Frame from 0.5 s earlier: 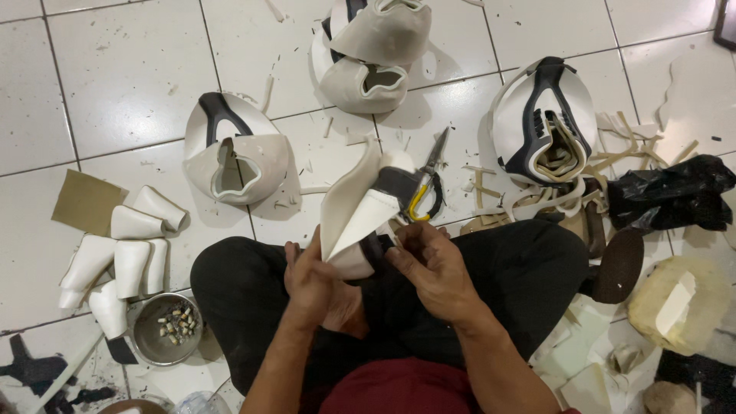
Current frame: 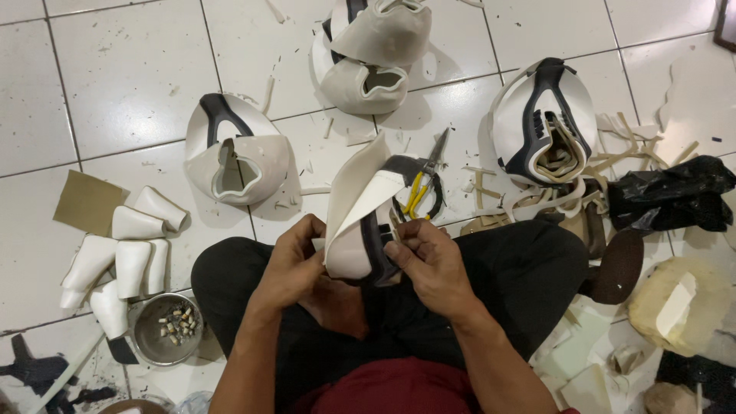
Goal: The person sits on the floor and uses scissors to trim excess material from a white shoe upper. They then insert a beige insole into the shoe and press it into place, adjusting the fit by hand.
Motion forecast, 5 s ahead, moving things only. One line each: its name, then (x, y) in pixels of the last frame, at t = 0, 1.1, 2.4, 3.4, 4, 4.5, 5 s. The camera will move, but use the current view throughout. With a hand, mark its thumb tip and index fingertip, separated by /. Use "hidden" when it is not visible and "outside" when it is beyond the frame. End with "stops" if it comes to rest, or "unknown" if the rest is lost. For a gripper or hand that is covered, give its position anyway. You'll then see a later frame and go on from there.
white shoe upper with dark trim: (363, 219) (345, 215) (345, 224) (349, 227) (355, 227) (353, 218) (351, 214)
left hand: (340, 253)/(333, 250) (344, 242)/(339, 251) (356, 249)/(350, 233) (356, 225)/(342, 231) (370, 247)/(359, 226) (383, 258)/(373, 235) (382, 259)/(365, 231)
right hand: (393, 250)/(393, 245) (380, 264)/(379, 251) (387, 241)/(389, 263) (359, 289)/(371, 286) (385, 272)/(407, 267) (396, 259)/(405, 267) (390, 254)/(394, 259)

